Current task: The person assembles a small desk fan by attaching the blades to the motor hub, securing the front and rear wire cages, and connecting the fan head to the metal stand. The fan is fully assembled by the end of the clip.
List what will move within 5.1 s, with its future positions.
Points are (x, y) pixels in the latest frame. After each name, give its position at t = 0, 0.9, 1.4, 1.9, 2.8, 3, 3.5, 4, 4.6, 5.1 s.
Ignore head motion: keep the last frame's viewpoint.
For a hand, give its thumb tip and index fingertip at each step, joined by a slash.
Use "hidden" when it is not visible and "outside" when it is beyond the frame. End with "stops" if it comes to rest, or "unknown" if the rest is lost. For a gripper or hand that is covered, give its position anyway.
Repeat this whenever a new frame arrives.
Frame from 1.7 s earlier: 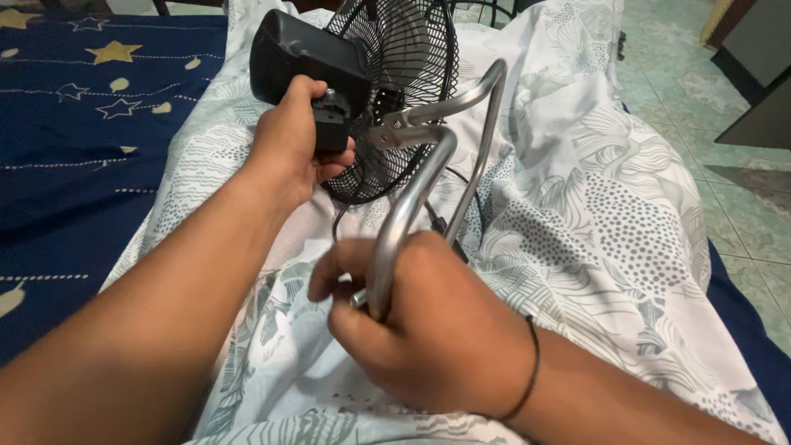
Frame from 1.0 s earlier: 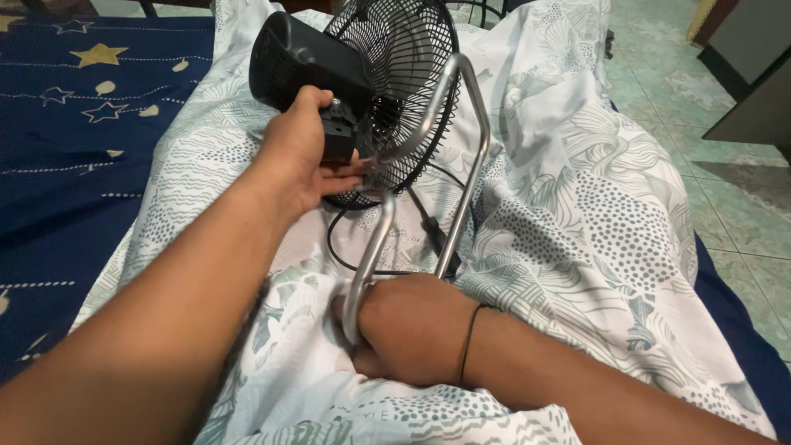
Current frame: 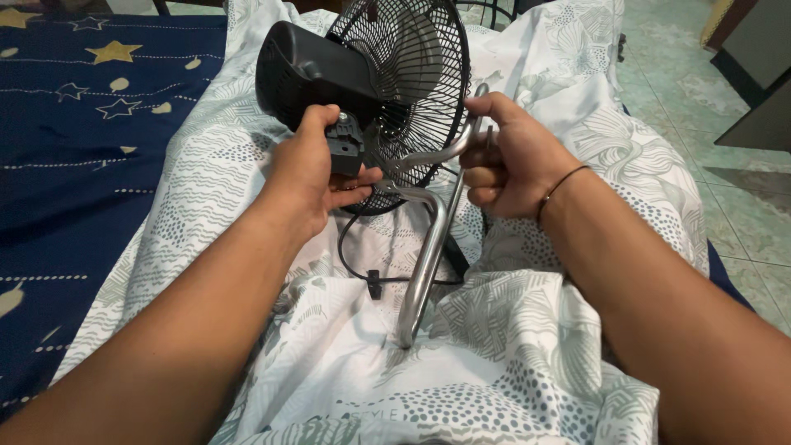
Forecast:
black desk fan head with wire cage: (373, 96) (368, 67) (369, 73) (366, 65) (368, 58) (371, 56) (372, 53) (366, 59) (353, 52) (376, 90)
chrome tubular fan stand: (438, 208) (495, 136) (491, 153) (483, 139) (486, 128) (489, 118) (490, 120) (472, 116) (456, 114) (435, 134)
small silver bolt: hidden (435, 158) (411, 177) (406, 170) (416, 142) (423, 126) (423, 130) (418, 119) (401, 79) (638, 101)
left hand: (331, 107)/(352, 141) (367, 77)/(391, 105) (359, 97)/(374, 122) (354, 82)/(374, 114) (359, 69)/(387, 99) (363, 67)/(392, 94) (365, 65)/(392, 94) (361, 81)/(389, 100) (381, 76)/(402, 95) (347, 90)/(367, 131)
right hand: (469, 98)/(473, 140) (387, 170)/(388, 166) (371, 181)/(372, 179) (363, 164)/(374, 171) (380, 126)/(385, 146) (383, 108)/(384, 122) (383, 116)/(387, 129) (377, 100)/(394, 129) (360, 49)/(374, 71) (527, 70)/(588, 91)

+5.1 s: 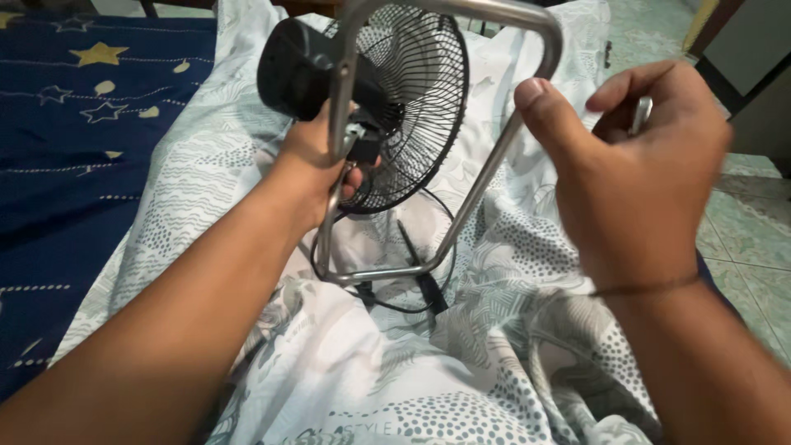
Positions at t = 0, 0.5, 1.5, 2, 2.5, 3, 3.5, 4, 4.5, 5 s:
black desk fan head with wire cage: (376, 96) (375, 99) (379, 109) (383, 120) (425, 128) (438, 103) (468, 108) (474, 91) (467, 103) (468, 112)
chrome tubular fan stand: (435, 142) (425, 150) (424, 241) (418, 313) (379, 347) (375, 344) (362, 334) (406, 327) (421, 301) (395, 324)
small silver bolt: (641, 115) (627, 157) (594, 248) (615, 339) hidden hidden hidden hidden hidden hidden
left hand: (346, 96)/(366, 137) (343, 112)/(360, 145) (353, 150)/(372, 185) (354, 161)/(374, 208) (370, 181)/(385, 220) (370, 179)/(382, 211) (356, 255)/(363, 264) (387, 227)/(374, 231) (391, 179)/(386, 209) (381, 133)/(402, 160)
right hand: (530, 82)/(590, 103) (460, 69)/(496, 75) (471, 221)/(551, 281) (498, 342)/(565, 382) (580, 26)/(557, 77) (557, 59)/(538, 83) (579, 150)/(562, 163) (598, 94)/(595, 151) (587, 88)/(561, 121) (578, 95)/(568, 143)

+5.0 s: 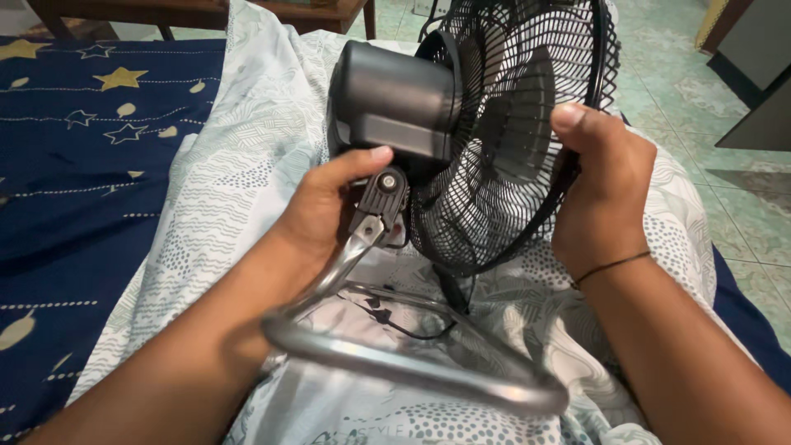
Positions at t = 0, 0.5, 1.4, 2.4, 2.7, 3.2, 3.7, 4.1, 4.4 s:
black desk fan head with wire cage: (467, 126) (460, 124) (442, 97) (434, 108) stops
chrome tubular fan stand: (402, 336) (358, 354) (361, 339) (346, 362) (345, 363) (347, 366) (349, 368) (346, 364) (344, 354)
small silver bolt: hidden (604, 162) hidden (340, 257) hidden hidden hidden (337, 257) (345, 249)
left hand: (382, 149)/(404, 174) (363, 95)/(405, 104) (340, 126)/(360, 85) (329, 136)/(348, 99) (332, 138)/(350, 97) (333, 137)/(350, 101) (335, 140)/(350, 102) (330, 138)/(344, 102) (334, 135)/(351, 97)
right hand: (574, 108)/(567, 154) (545, 155)/(548, 161) (631, 136)/(572, 148) (339, 283)/(343, 260) (319, 288)/(325, 265) (365, 291)/(357, 277) (366, 279)/(362, 269) (325, 320)/(371, 286) (353, 362)/(378, 330)

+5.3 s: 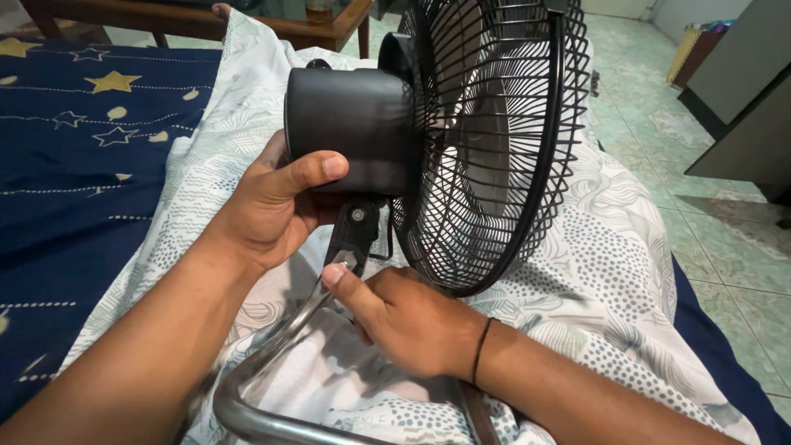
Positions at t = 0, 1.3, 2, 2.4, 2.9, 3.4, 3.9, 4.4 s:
black desk fan head with wire cage: (430, 136) (448, 123) (403, 128) (403, 128) (407, 129) (407, 128) (406, 123) (384, 99)
chrome tubular fan stand: (346, 368) (373, 348) (427, 304) (436, 303) (438, 311) (432, 306) (436, 288) (432, 228)
left hand: (338, 163)/(349, 123) (351, 137)/(354, 112) (336, 180)/(373, 143) (381, 230)/(392, 211) (379, 250)/(397, 202) (398, 241)/(393, 199) (393, 231)/(389, 190) (389, 211)/(402, 192)
right hand: (334, 269)/(379, 344) (343, 239)/(368, 274) (389, 231)/(396, 207) (390, 233)/(390, 214) (396, 255)/(401, 252) (481, 288)/(474, 299) (479, 85)/(439, 139) (507, 38)/(508, 120)

